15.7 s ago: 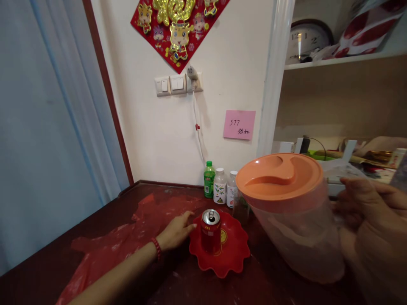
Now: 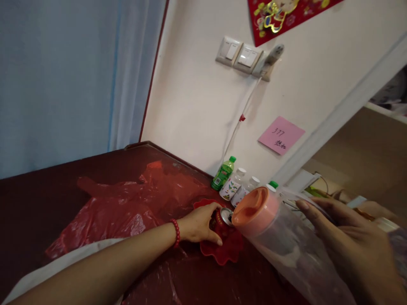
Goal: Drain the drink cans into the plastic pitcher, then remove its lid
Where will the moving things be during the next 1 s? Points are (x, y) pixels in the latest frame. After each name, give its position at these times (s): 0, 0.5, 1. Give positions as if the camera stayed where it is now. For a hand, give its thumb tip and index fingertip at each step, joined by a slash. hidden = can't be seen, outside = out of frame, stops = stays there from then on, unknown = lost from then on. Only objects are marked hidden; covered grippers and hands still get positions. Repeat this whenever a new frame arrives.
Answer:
clear plastic pitcher: (293, 250) (332, 295) outside
orange pitcher lid: (254, 210) (297, 219) (318, 266)
left hand: (223, 248)/(225, 214) (223, 242)/(229, 211) (227, 239)/(230, 208)
right hand: (300, 202)/(300, 203) (406, 260)/(377, 248) outside

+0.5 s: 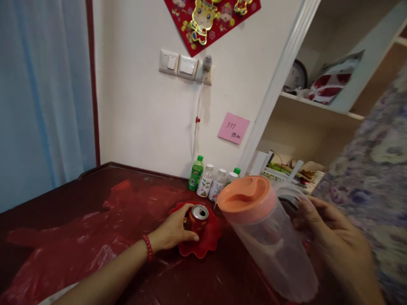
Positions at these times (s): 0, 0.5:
clear plastic pitcher: (272, 246) (265, 268)
orange pitcher lid: (245, 197) (265, 228)
right hand: (298, 202)/(293, 199) (316, 249)/(307, 256)

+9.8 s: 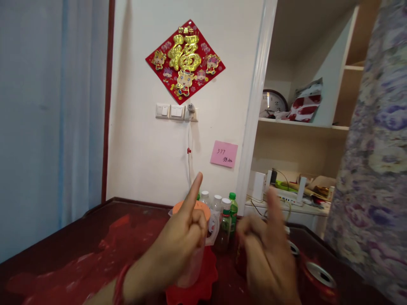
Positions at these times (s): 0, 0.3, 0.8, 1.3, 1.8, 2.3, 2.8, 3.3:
clear plastic pitcher: (193, 258) (193, 258) (193, 258) (183, 252) (179, 252) (179, 250) (186, 247) (187, 248)
orange pitcher lid: (193, 211) (193, 211) (193, 211) (186, 216) (184, 221) (183, 222) (187, 219) (191, 220)
left hand: (201, 233)/(196, 183) (202, 230)/(195, 180) (190, 206)/(174, 171) (181, 242)/(169, 199) (194, 259)/(185, 209) (195, 259)/(186, 208) (200, 259)/(187, 210) (201, 262)/(190, 210)
right hand: (242, 228)/(248, 189) (237, 223)/(248, 184) (234, 216)/(245, 186) (190, 215)/(187, 206) (193, 219)/(186, 225) (190, 218)/(184, 224) (190, 215)/(190, 222) (194, 216)/(194, 221)

